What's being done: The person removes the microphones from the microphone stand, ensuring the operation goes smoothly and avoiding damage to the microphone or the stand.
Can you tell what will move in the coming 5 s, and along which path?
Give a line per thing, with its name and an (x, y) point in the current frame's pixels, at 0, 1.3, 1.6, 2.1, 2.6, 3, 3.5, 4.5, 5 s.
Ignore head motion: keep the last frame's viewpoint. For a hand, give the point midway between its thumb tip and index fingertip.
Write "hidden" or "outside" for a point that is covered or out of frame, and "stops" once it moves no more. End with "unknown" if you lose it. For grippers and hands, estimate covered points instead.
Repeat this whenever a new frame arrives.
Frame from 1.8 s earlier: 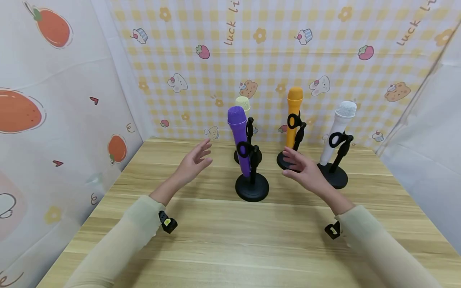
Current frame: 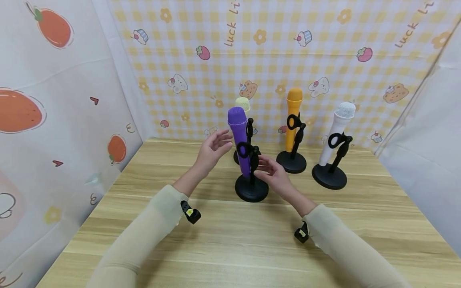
left hand: (227, 137) (235, 130) (236, 129) (239, 131) (239, 130) stops

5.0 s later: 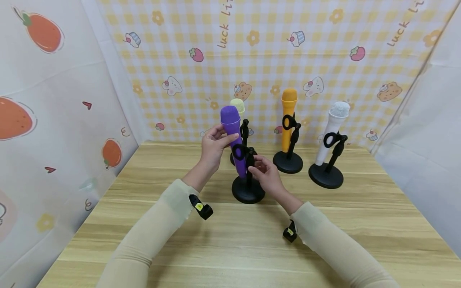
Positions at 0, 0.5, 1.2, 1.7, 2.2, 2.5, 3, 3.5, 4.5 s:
purple microphone: (236, 140) (235, 139) (234, 138) (233, 137) (231, 136) (231, 135) (230, 135) (229, 132) (224, 130)
left hand: (232, 129) (230, 128) (228, 127) (226, 126) (224, 125) (223, 124) (222, 122) (221, 120) (215, 118)

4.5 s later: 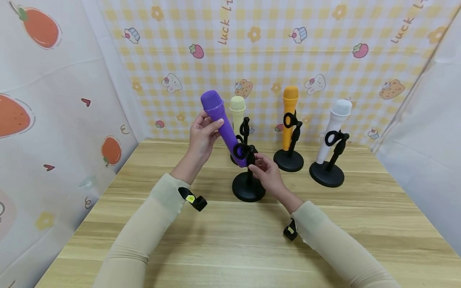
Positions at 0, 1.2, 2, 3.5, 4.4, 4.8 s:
purple microphone: (225, 128) (220, 128) (204, 129) (197, 149) (189, 168) (184, 173)
black microphone stand: (250, 174) (250, 174) (250, 174) (249, 174) (245, 170) (242, 168)
left hand: (216, 116) (208, 117) (194, 113) (190, 131) (183, 148) (179, 152)
right hand: (248, 161) (249, 161) (249, 161) (248, 159) (243, 155) (241, 153)

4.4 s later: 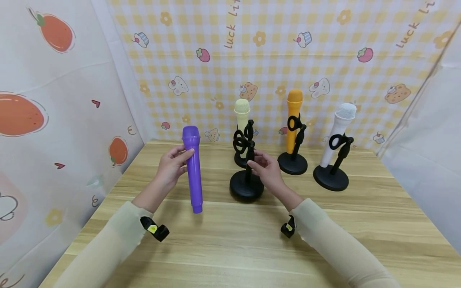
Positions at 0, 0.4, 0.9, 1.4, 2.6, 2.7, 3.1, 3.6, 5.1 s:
purple microphone: (194, 169) (189, 174) (182, 179) (174, 184) (155, 200) (154, 201) (148, 205) (144, 211) (142, 222)
black microphone stand: (249, 171) (246, 169) (242, 168) (237, 166) (224, 160) (223, 159) (218, 158) (214, 156) (209, 155)
left hand: (189, 148) (185, 153) (177, 157) (168, 162) (151, 175) (150, 175) (145, 178) (141, 185) (144, 198)
right hand: (247, 156) (245, 155) (240, 154) (236, 150) (222, 144) (220, 143) (216, 142) (211, 140) (204, 141)

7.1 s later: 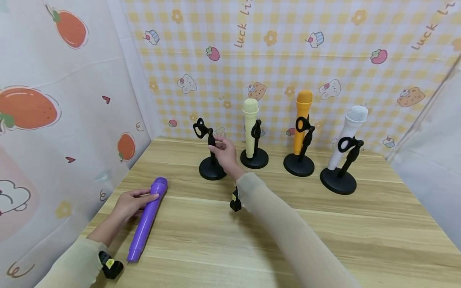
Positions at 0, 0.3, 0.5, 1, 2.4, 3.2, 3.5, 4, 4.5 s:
left hand: (150, 194) (150, 194) (149, 194) (149, 194) (146, 194) (138, 188) (141, 184) (150, 178) (164, 175)
right hand: (207, 141) (207, 141) (207, 141) (207, 141) (209, 140) (213, 142) (215, 143) (220, 145) (228, 145)

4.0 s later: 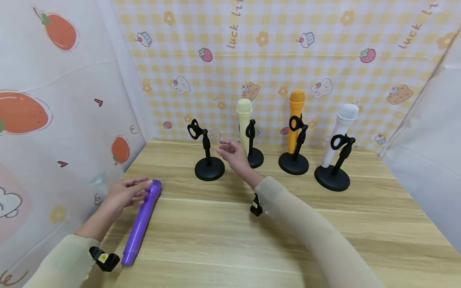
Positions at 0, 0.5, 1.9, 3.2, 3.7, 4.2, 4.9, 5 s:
left hand: (145, 180) (159, 177) (213, 160) (236, 132) (239, 124) (241, 118) stops
right hand: (215, 146) (223, 146) (256, 140) (255, 130) (253, 129) stops

